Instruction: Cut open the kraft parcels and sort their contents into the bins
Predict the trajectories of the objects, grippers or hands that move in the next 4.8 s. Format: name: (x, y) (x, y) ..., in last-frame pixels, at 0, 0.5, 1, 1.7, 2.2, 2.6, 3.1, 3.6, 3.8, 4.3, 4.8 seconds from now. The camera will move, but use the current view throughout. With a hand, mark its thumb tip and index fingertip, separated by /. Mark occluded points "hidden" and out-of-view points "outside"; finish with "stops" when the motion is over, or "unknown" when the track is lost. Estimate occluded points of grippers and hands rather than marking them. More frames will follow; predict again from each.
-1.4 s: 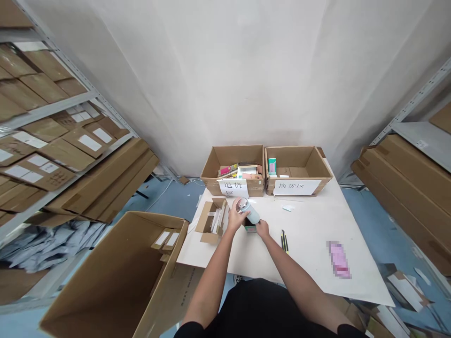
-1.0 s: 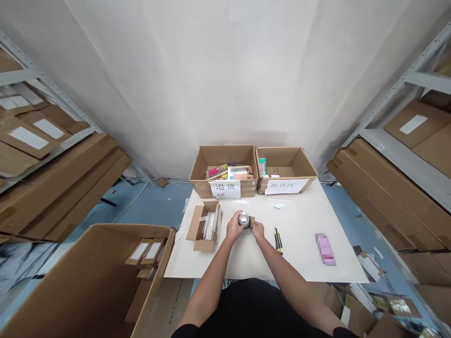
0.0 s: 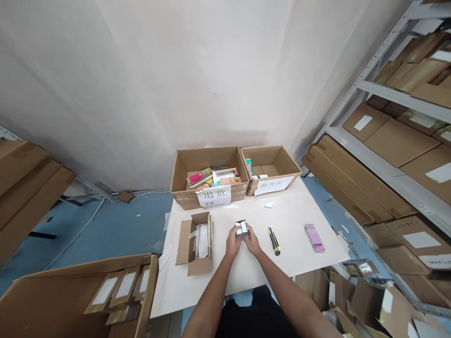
green and white product box: (242, 230) (260, 188) (280, 164) (279, 165) hidden hidden hidden hidden hidden hidden hidden
open kraft parcel with white padding: (199, 242) (199, 242) (199, 242) (199, 242) (199, 242) (202, 245) (213, 238) (283, 224) (338, 250) outside hidden
left hand: (241, 237)/(242, 227) (257, 194)/(259, 185) (278, 166)/(276, 159) (277, 162)/(270, 160) (232, 181)/(231, 174) (194, 228)/(195, 219) (203, 265)/(206, 263) (274, 248)/(278, 245) (333, 271)/(337, 272) outside (417, 335)/(430, 329)
right hand: (243, 236)/(244, 223) (264, 194)/(261, 184) (282, 168)/(278, 160) (281, 170)/(277, 161) (257, 190)/(253, 177) (210, 226)/(202, 215) (221, 269)/(218, 256) (294, 255)/(291, 251) (355, 291)/(353, 284) outside outside

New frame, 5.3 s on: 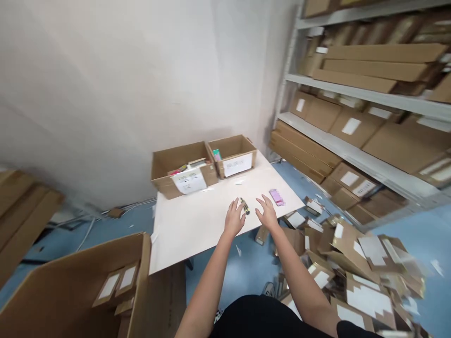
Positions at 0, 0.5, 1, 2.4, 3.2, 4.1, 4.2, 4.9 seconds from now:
taped kraft parcel with white labels: hidden hidden outside (161, 317) outside (206, 224) (206, 224) (205, 208)
left hand: (243, 214)/(245, 203) (126, 272)/(123, 259) (74, 334)/(66, 328) (151, 336)/outside outside (198, 238)/(192, 226) (199, 238)/(192, 226) (211, 214)/(198, 208)
right hand: (257, 209)/(255, 200) (139, 257)/(131, 248) (93, 293)/(81, 290) unknown

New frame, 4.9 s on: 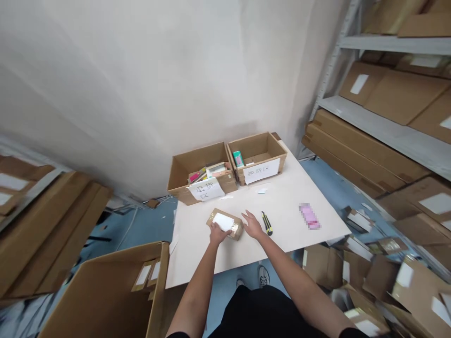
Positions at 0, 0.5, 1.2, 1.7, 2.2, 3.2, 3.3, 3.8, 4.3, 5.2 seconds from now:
taped kraft parcel with white labels: (225, 223) (228, 220) (226, 220) (227, 218) (232, 218) (235, 218) (234, 218) (234, 218) (229, 221) (228, 220)
black and yellow utility knife: (267, 223) (268, 221) (223, 208) (227, 219) (245, 234) (255, 221) (254, 221) (261, 226) (237, 204) (248, 226)
left hand: (230, 231)/(217, 221) (230, 234)/(221, 217) (226, 234)/(222, 213) (227, 233)/(224, 213) (231, 231)/(228, 212) (240, 225)/(240, 213) (240, 225)/(240, 212) (236, 222)/(236, 211) (223, 232)/(223, 226) (233, 228)/(231, 216)
right hand: (247, 225)/(243, 214) (269, 228)/(272, 222) (227, 214)/(225, 206) (229, 226)/(228, 217) (249, 244)/(247, 233) (255, 218)/(254, 228) (254, 218)/(253, 228) (259, 223)/(259, 233) (235, 207)/(240, 209) (245, 221)/(249, 226)

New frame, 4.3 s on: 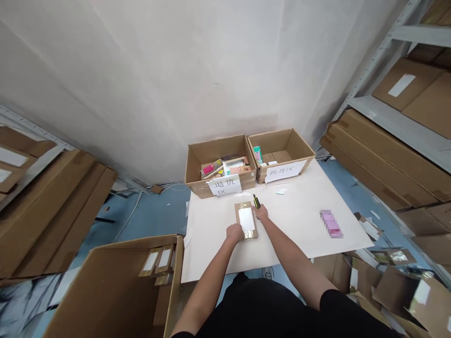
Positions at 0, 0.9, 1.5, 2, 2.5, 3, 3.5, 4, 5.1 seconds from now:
taped kraft parcel with white labels: (246, 220) (244, 218) (244, 218) (251, 222) (235, 219) (227, 221) (229, 221) (228, 222) (233, 218)
black and yellow utility knife: (256, 203) (269, 228) (271, 234) (269, 212) (256, 224) (245, 223) (226, 207) (227, 208) (251, 206)
left hand: (241, 231)/(239, 224) (251, 228)/(248, 214) (251, 227)/(247, 215) (250, 230)/(246, 220) (231, 226)/(225, 219) (219, 223)/(216, 216) (230, 226)/(224, 212) (226, 231)/(224, 212) (237, 230)/(231, 219)
right hand: (253, 206)/(258, 208) (265, 222)/(269, 227) (268, 228)/(273, 238) (262, 212)/(266, 215) (254, 216)/(254, 224) (241, 216)/(241, 220) (225, 210)/(230, 211) (224, 215)/(229, 212) (244, 213)/(252, 210)

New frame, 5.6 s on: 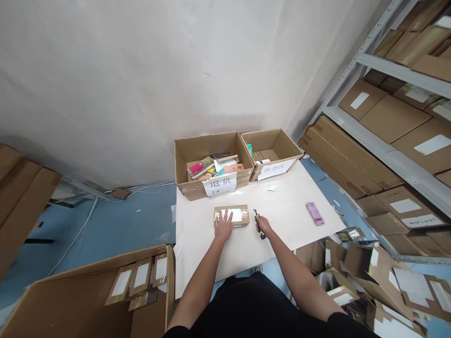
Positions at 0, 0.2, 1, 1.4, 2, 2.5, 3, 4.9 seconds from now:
taped kraft parcel with white labels: (232, 216) (231, 216) (233, 215) (244, 220) (250, 219) (249, 218) (251, 227) (259, 224)
black and yellow utility knife: (259, 223) (255, 223) (251, 224) (262, 207) (280, 212) (282, 227) (293, 223) (295, 221)
left hand: (232, 223)/(232, 212) (232, 223)/(232, 211) (225, 216)/(222, 208) (232, 229)/(236, 217) (257, 226)/(250, 214) (254, 227)/(250, 213) (256, 228)/(249, 222) (259, 235)/(261, 236)
right hand: (255, 213)/(256, 221) (250, 211)/(252, 219) (244, 218)/(247, 224) (252, 209)/(257, 210) (273, 206)/(274, 214) (269, 221)/(272, 230) (283, 218)/(283, 221) (266, 220)/(259, 207)

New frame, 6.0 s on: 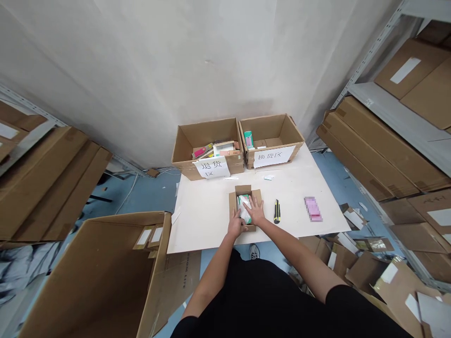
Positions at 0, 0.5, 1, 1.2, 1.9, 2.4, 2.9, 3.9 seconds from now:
taped kraft parcel with white labels: (245, 209) (245, 210) (244, 210) (244, 210) (242, 207) (234, 202) (232, 203) (210, 208)
green and white product box: (244, 203) (244, 203) (245, 209) (245, 206) (243, 201) (242, 193) (238, 201) (250, 207)
left hand: (246, 230)/(245, 227) (246, 230)/(244, 230) (248, 231)/(246, 229) (247, 231)/(245, 229) (247, 227)/(247, 226) (239, 221)/(239, 220) (235, 223)/(235, 222) (231, 210)/(232, 201)
right hand: (250, 223)/(243, 203) (253, 199)/(249, 186) (249, 198)/(247, 199) (249, 194)/(248, 195) (244, 202)/(243, 194) (244, 194)/(242, 184) (240, 201)/(238, 193) (254, 202)/(252, 195)

